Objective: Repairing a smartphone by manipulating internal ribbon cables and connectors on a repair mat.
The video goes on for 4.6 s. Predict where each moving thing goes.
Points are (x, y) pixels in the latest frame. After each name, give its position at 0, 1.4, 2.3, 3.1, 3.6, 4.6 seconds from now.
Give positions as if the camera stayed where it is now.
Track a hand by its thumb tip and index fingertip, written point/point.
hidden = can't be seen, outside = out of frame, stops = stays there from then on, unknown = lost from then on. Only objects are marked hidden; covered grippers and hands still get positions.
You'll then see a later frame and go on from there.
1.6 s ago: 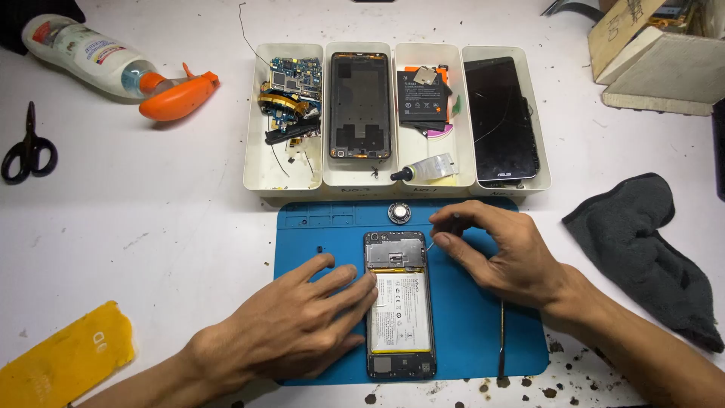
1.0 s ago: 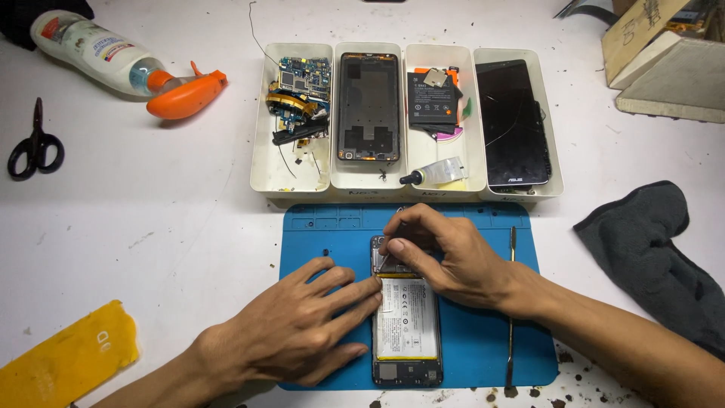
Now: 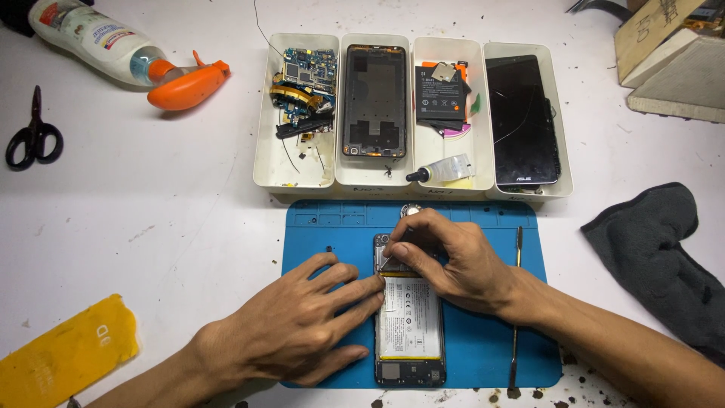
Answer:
right hand: (394, 250)/(394, 240) (388, 272)/(385, 262) (385, 272)/(375, 254) (385, 274)/(381, 262) (386, 273)/(380, 261) (391, 267)/(381, 245)

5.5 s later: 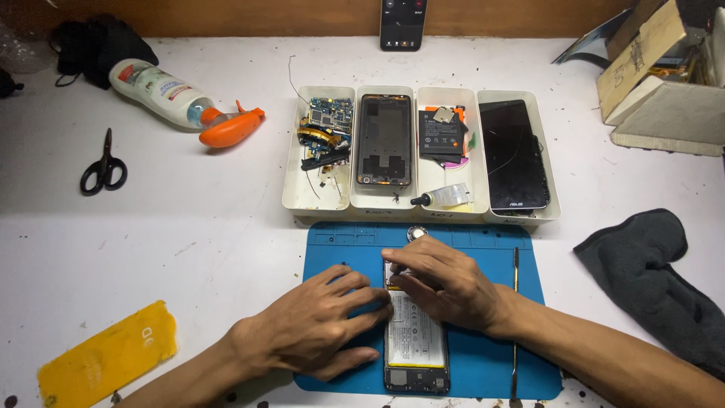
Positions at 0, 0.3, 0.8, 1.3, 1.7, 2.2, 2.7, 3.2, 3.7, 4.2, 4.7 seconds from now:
left hand: (377, 354)/(390, 312) (380, 357)/(388, 314) (379, 356)/(386, 315) (385, 321)/(390, 314) (386, 360)/(380, 321) (385, 354)/(392, 313) (371, 268)/(380, 250) (376, 261)/(388, 251) (385, 276)/(393, 258) (388, 279)/(397, 266) (371, 296)/(376, 293)
right hand: (396, 281)/(386, 254) (393, 285)/(383, 272) (392, 283)/(384, 269) (394, 290)/(385, 279) (395, 288)/(385, 275) (398, 285)/(400, 272) (398, 279)/(392, 269) (396, 278)/(385, 271) (395, 278)/(385, 271) (397, 281)/(390, 276) (401, 268)/(391, 265)

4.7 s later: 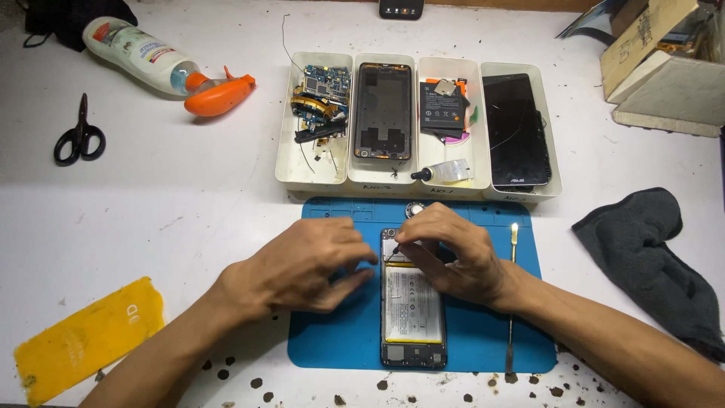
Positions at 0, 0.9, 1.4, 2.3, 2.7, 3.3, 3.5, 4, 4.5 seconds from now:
left hand: (369, 270)/(375, 267) (369, 321)/(390, 293) stops
right hand: (402, 241)/(392, 237) (396, 260)/(397, 240) (397, 254)/(394, 241) (396, 255)/(393, 244) (399, 255)/(393, 237) (397, 256)/(397, 239) (401, 254)/(396, 240) (395, 257)/(395, 239) (396, 259)/(393, 247)

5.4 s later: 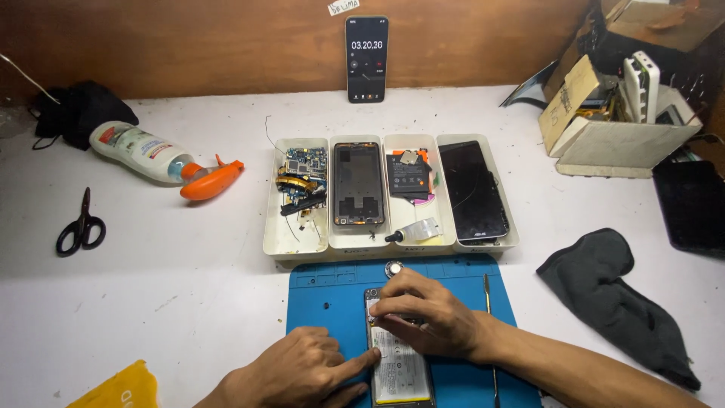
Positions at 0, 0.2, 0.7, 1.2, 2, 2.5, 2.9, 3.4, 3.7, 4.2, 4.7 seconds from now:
small precision screwdriver: hidden hidden (379, 315) (378, 312) (379, 314) (363, 285) (364, 285) (373, 281) (397, 268) (406, 298) (402, 299)
left hand: (362, 388)/(378, 355) (365, 391)/(376, 358) (362, 386)/(372, 354) (361, 385)/(374, 353) (361, 383)/(374, 353) (339, 312)/(339, 295) (336, 310)/(335, 277) (340, 312)/(339, 283) (338, 310)/(338, 275) (371, 378)/(381, 341) (367, 375)/(378, 341)
right hand: (377, 322)/(373, 312) (378, 322)/(371, 314) (381, 319)/(372, 309) (382, 316)/(375, 305) (379, 318)/(376, 307) (378, 290)/(372, 290) (376, 289)/(371, 288) (383, 280)/(380, 275) (407, 258)/(404, 247) (412, 293)/(407, 280) (406, 298)/(404, 289)

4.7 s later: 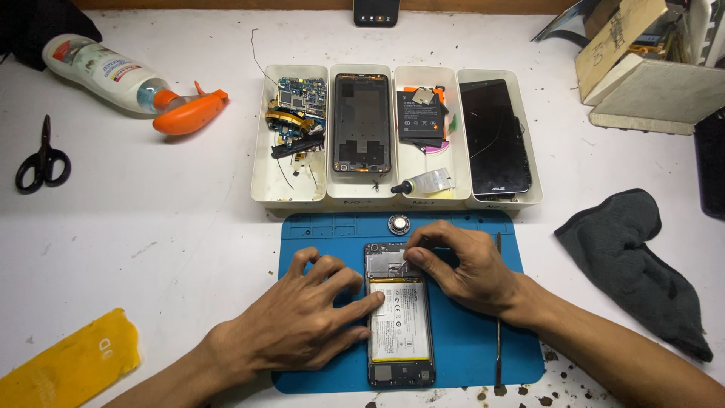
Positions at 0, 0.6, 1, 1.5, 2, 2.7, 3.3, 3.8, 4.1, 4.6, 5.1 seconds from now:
small precision screwdriver: (408, 256) (404, 263) (400, 266) stops
right hand: (412, 255)/(411, 246) (400, 271)/(405, 256) (394, 281)/(397, 260) (397, 275)/(391, 259) (402, 273)/(396, 262) (404, 273)/(396, 251) (402, 284)/(395, 261) (404, 274)/(394, 258) (407, 274)/(395, 262) (402, 278)/(392, 261) (404, 282)/(396, 259)

